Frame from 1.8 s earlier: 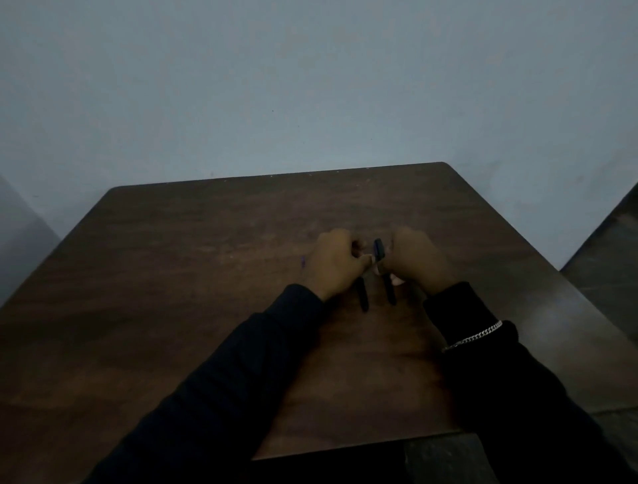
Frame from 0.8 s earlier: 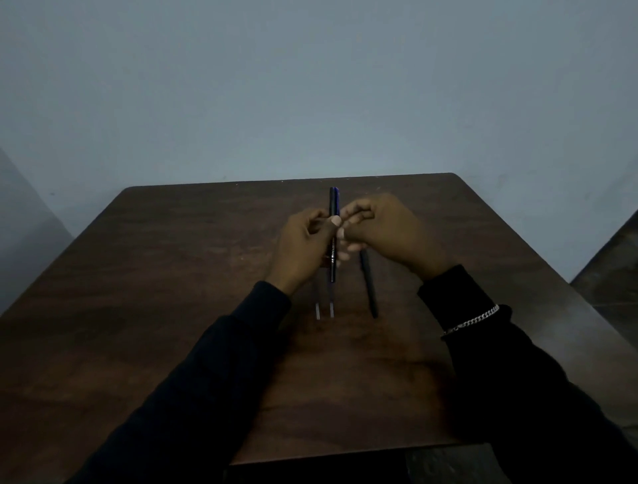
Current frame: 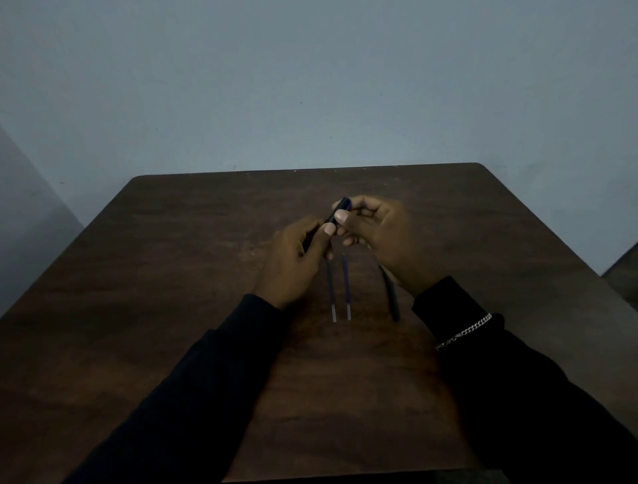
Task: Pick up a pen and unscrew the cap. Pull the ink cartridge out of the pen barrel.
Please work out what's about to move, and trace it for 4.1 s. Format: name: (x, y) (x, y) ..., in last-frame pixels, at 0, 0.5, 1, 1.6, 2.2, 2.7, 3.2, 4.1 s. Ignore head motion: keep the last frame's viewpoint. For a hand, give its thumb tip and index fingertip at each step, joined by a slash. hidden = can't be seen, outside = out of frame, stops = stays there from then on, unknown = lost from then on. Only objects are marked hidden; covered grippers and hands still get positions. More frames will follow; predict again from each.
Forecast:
black pen barrel: (319, 233) (319, 230) (321, 236) (319, 236) (321, 237) (319, 238) (325, 249) (318, 243)
black pen cap: (342, 208) (343, 204) (387, 190) (403, 256) stops
blue and black pen tip section: hidden hidden (337, 217) (334, 216) (337, 218) (337, 217) (350, 233) (353, 226)
left hand: (327, 224)/(332, 242) (327, 219)/(341, 213) (337, 227)/(330, 249) (336, 227)/(327, 251) (339, 228)/(327, 255) (335, 226)/(326, 253) (339, 242)/(349, 231) (338, 233)/(331, 257)
right hand: (340, 214)/(335, 210) (340, 212)/(334, 206) (387, 188)/(383, 191) (399, 256)/(409, 256) (404, 253)/(415, 246) (390, 226)/(415, 228) (340, 219)/(357, 246) (348, 222)/(349, 233)

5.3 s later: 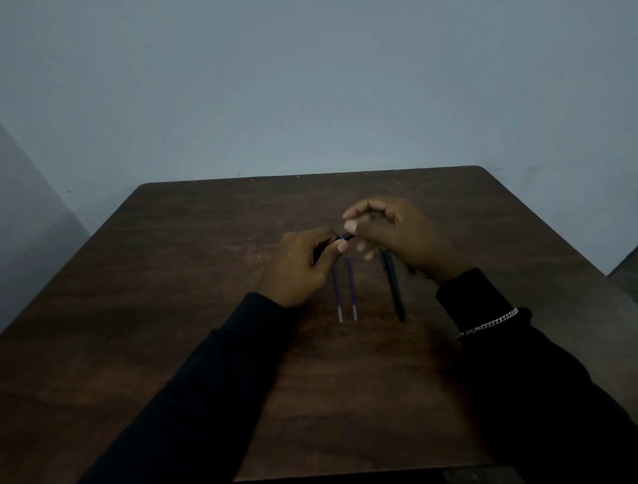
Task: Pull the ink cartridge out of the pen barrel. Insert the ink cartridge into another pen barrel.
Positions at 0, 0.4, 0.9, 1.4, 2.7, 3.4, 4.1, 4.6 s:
blue and black pen tip section: (356, 232) (359, 229) (355, 232) (355, 231) (382, 199) (425, 251) (424, 258) (423, 257)
left hand: (342, 237)/(335, 258) (340, 238)/(335, 258) (343, 239)/(336, 258) (341, 236)/(336, 257) (337, 231)/(337, 244) (336, 231)/(330, 248) stops
right hand: (348, 227)/(346, 227) (353, 240)/(350, 235) (350, 227)/(351, 236) (348, 221)/(354, 239) (379, 201)/(380, 186) (424, 254)/(433, 254) (433, 242)/(430, 252) (410, 210)/(412, 212)

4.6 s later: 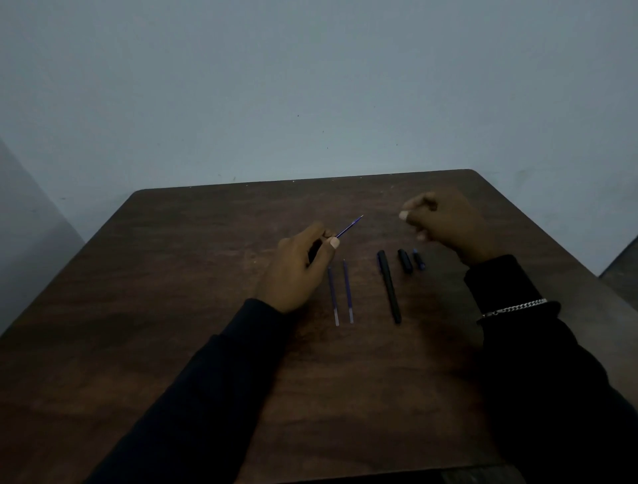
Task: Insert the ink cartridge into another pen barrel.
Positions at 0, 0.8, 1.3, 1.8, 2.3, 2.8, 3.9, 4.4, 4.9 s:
black pen barrel: (316, 247) (310, 243) (234, 259) (234, 257) (237, 258) (241, 259) (302, 245) stops
blue ink cartridge: (349, 227) (345, 215) (291, 258) (279, 285) (277, 287) (275, 284) hidden hidden hidden
blue ink cartridge: (348, 290) (348, 290) (348, 290) (348, 290) (348, 290) (348, 290) (355, 299) (353, 220) (342, 201)
left hand: (332, 236)/(328, 253) (327, 233)/(326, 246) (234, 262)/(252, 265) (233, 263)/(249, 263) (234, 264)/(251, 264) (237, 262)/(256, 263) (301, 245)/(320, 248) (295, 244)/(316, 246) (304, 244)/(322, 241)
right hand: (404, 214)/(406, 216) (344, 217)/(343, 219) (293, 242)/(293, 239) (276, 269)/(279, 265) (274, 270)/(277, 267) (315, 245)/(325, 252) (337, 262)/(340, 255) (358, 208)/(352, 214) (351, 189)/(348, 189)

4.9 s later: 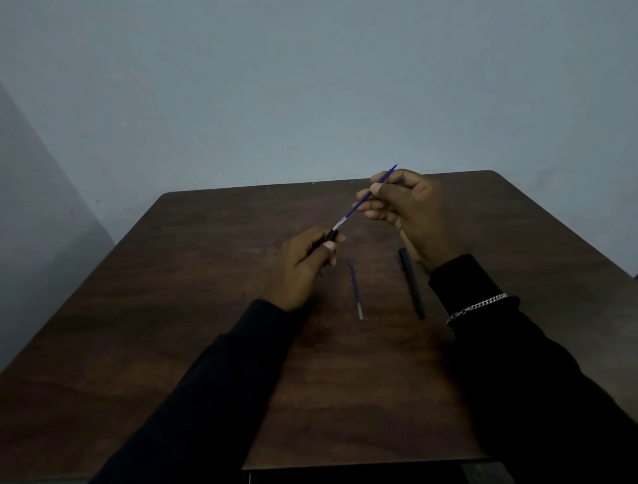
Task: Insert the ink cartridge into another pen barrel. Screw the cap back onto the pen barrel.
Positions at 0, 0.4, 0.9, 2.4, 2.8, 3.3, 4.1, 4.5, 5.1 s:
black pen barrel: (323, 242) (323, 241) (322, 243) (331, 246) stops
blue and black pen tip section: (441, 258) (441, 258) (441, 258) (441, 258) (442, 258) (417, 214) (381, 203) stops
blue ink cartridge: (366, 197) (365, 199) (342, 218) (353, 224) (355, 225) stops
left hand: (328, 239)/(345, 237) (328, 239)/(345, 238) (330, 240)/(343, 241) (337, 243)/(349, 249) (337, 243)/(349, 249) (338, 245)/(349, 250) stops
right hand: (375, 186)/(371, 186) (373, 188)/(369, 187) (342, 220)/(337, 219) (417, 240)/(432, 245) (445, 252)/(451, 247) (419, 211)/(418, 218) (386, 197)/(385, 196) (382, 198)/(380, 197) (387, 194)/(384, 200)

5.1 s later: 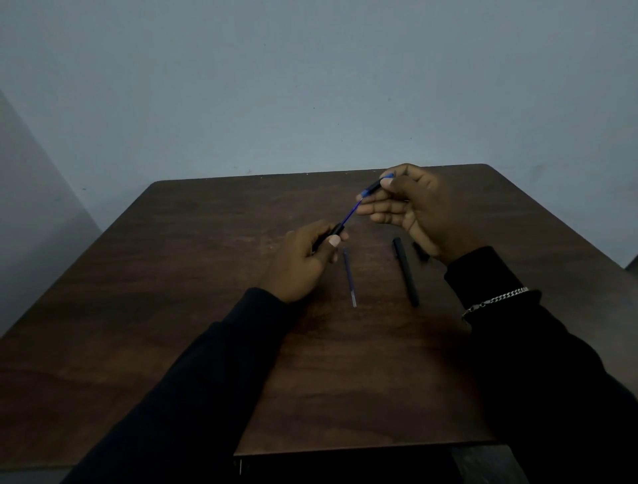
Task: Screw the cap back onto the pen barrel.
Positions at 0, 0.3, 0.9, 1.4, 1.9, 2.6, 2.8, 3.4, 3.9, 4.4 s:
blue and black pen tip section: (375, 186) (378, 190) (378, 193) (379, 188) (380, 188) (371, 197) (355, 213) (356, 224) stops
left hand: (337, 229)/(348, 237) (338, 233)/(348, 240) (337, 234)/(347, 242) (337, 235)/(345, 244) (339, 234)/(350, 243) (337, 232)/(350, 239) (336, 234)/(347, 243) (338, 239)/(345, 247) (338, 240)/(340, 250) (338, 241)/(339, 251)
right hand: (383, 179)/(379, 185) (386, 183)/(381, 187) (385, 185)/(381, 188) (386, 177)/(380, 182) (386, 179)/(380, 183) (373, 191)/(372, 193) (360, 209)/(358, 207) (355, 210)/(365, 232) (352, 218)/(359, 229) (347, 219)/(353, 228)

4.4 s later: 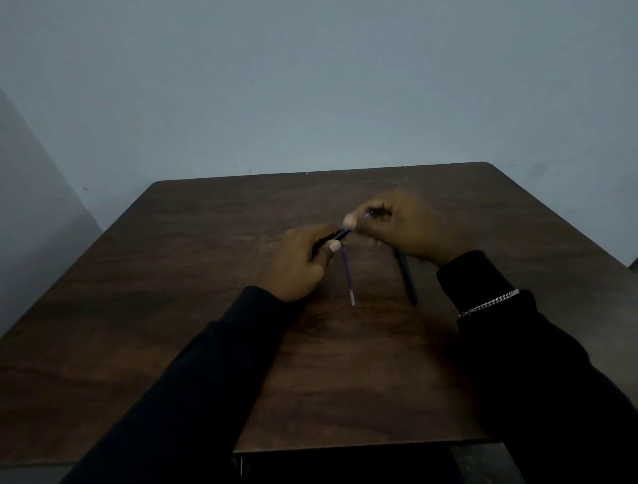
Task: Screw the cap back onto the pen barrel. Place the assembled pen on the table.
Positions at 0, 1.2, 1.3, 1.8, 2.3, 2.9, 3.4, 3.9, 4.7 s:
black pen barrel: (327, 239) (326, 241) (327, 241) (330, 235) (331, 235) (332, 232) (333, 231) (418, 227) (446, 280)
black pen cap: (419, 249) (419, 249) (419, 249) (419, 249) (408, 211) (369, 196) (359, 204) (421, 202) (441, 247)
left hand: (336, 239)/(338, 249) (337, 239)/(340, 246) (333, 236)/(339, 243) (336, 232)/(335, 251) (338, 231)/(335, 250) (336, 231)/(335, 246) (335, 231)/(338, 244) (422, 230)/(418, 245) (424, 245)/(420, 254)
right hand: (345, 216)/(352, 226) (347, 227)/(353, 228) (345, 223)/(361, 233) (402, 200)/(428, 221) (405, 213)/(404, 211) (368, 195)/(372, 185) (358, 206)/(362, 196) (411, 207)/(416, 198) (429, 241)/(436, 249)

